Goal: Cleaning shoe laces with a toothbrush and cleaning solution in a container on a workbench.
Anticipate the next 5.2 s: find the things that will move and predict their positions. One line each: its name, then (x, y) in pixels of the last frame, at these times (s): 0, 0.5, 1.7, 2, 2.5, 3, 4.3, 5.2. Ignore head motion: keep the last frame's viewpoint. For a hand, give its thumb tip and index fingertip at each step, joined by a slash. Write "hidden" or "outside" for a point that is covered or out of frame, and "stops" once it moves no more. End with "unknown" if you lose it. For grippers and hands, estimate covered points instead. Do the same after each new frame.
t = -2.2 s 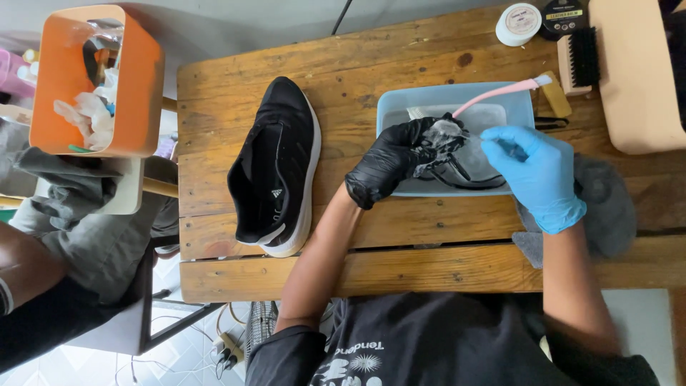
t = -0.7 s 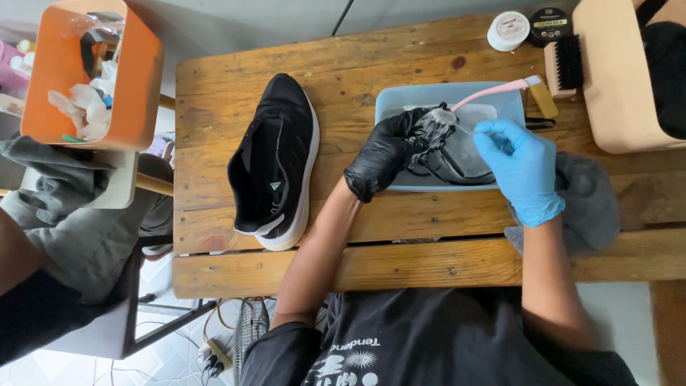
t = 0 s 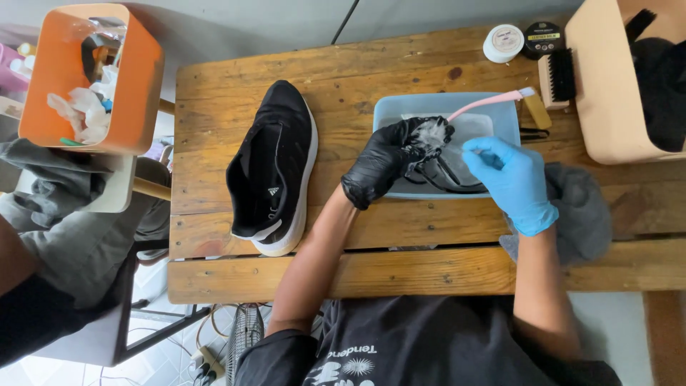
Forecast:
black shoelaces: (429, 150) (428, 148) (438, 149) (435, 151) (433, 148) (442, 152) (442, 150) (446, 139)
clear toothbrush: (457, 146) (471, 144) (464, 143) (456, 149) (455, 136) (471, 129) (468, 139) (470, 133)
left hand: (444, 140)/(440, 109) (427, 141)/(431, 128) (433, 144)/(443, 123) (436, 157)/(448, 128) (449, 144)/(445, 108) (457, 149)/(455, 118) (453, 158)/(448, 122) (462, 132)/(459, 107)
right hand: (472, 150)/(474, 143) (490, 150)/(490, 159) (478, 150)/(477, 141) (476, 149)/(474, 144) (472, 136)/(474, 129) (480, 137)/(480, 132) (480, 143)/(478, 138) (484, 136)/(486, 132)

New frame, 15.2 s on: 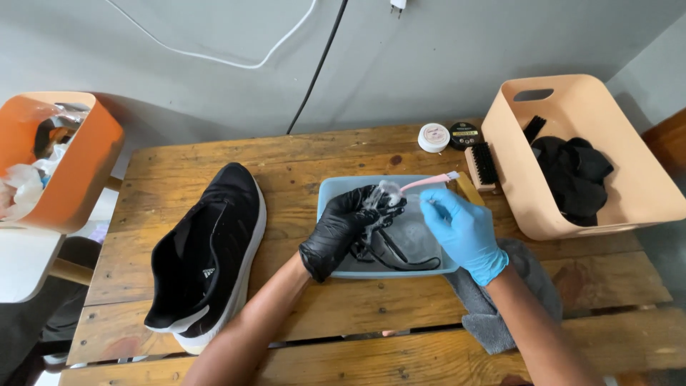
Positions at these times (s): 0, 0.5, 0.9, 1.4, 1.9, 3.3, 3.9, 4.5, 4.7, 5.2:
black shoelaces: (379, 216) (379, 217) (380, 215) (364, 216) (388, 187) (382, 198) (384, 197) (393, 189) (401, 188) (378, 183)
clear toothbrush: (415, 194) (409, 201) (411, 196) (423, 186) (402, 226) (438, 182) (441, 172) (422, 158) (415, 166) (404, 182)
left hand: (389, 208)/(387, 183) (385, 200)/(384, 187) (385, 201)/(386, 187) (367, 188)/(370, 189) (411, 158)/(417, 152) (407, 204)/(415, 166) (407, 202)/(412, 170) (419, 196)/(416, 153) (416, 197)/(418, 174) (391, 179)/(394, 153)
right hand: (423, 206)/(422, 202) (424, 206)/(420, 201) (425, 204)/(422, 197) (438, 195)/(433, 186) (417, 214)/(416, 206) (466, 165)/(458, 160) (466, 167)/(462, 161) (417, 177)/(420, 164) (412, 182)/(418, 185) (408, 199)/(410, 188)

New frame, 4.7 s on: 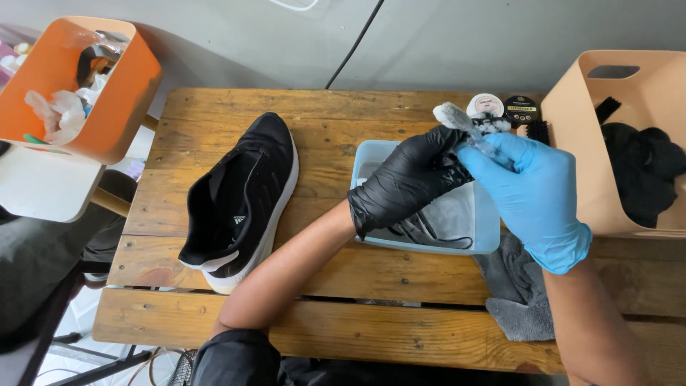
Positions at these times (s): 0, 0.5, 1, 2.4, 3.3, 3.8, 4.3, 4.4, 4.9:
black shoelaces: (456, 158) (439, 146) (440, 165) (434, 167) (441, 164) (437, 161) (436, 162) (436, 160) (445, 156)
clear toothbrush: (475, 135) (460, 152) (503, 153) (497, 143) (491, 163) (496, 140) (485, 155) (502, 133) (501, 121)
left hand: (472, 170)/(478, 144) (456, 143)/(463, 114) (465, 173)/(478, 132) (470, 170)/(479, 136) (467, 171)/(477, 136) (457, 168)/(470, 128) (459, 164)/(471, 127) (462, 162)/(472, 126) (470, 167)/(475, 125)
right hand: (468, 153)/(475, 157) (462, 170)/(465, 159) (533, 151)/(532, 144) (518, 133)/(526, 146) (524, 143)/(530, 149) (515, 146)/(525, 150) (516, 140)/(526, 146) (516, 142)/(527, 147) (498, 131)/(503, 132)

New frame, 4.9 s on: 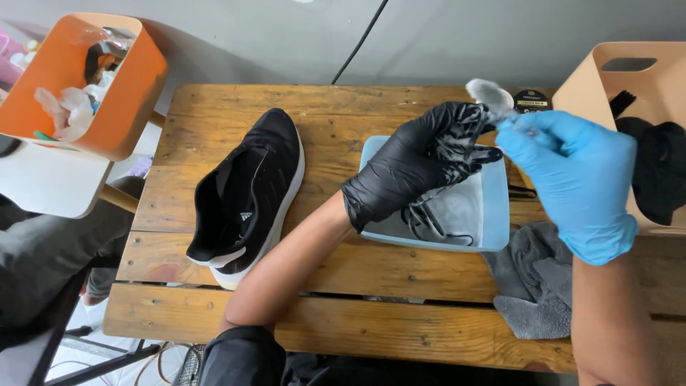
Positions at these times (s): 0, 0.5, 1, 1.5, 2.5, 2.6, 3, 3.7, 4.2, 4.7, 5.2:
black shoelaces: (454, 153) (453, 154) (454, 159) (454, 159) (453, 153) (454, 157) (454, 158) (448, 156) (457, 168) stops
clear toothbrush: (512, 117) (469, 156) (523, 144) (515, 137) (539, 110) (527, 116) (481, 138) (516, 158) (514, 160) (530, 128) (516, 149)
left hand: (481, 165)/(487, 122) (454, 146)/(470, 108) (488, 167)/(491, 117) (484, 170)/(488, 126) (484, 162)/(487, 112) (487, 166)/(490, 115) (470, 163)/(482, 127) (477, 162)/(482, 106) (481, 181)/(491, 122) (473, 175)/(487, 107) (475, 184)/(493, 112)
right hand: (509, 127)/(515, 128) (465, 165)/(470, 156) (549, 151)/(549, 148) (548, 131)/(554, 136) (562, 114)/(563, 130) (554, 112)/(550, 121) (479, 153)/(491, 164) (544, 159)/(543, 155) (553, 143)/(559, 152) (558, 128)/(564, 139) (551, 131)/(557, 149)

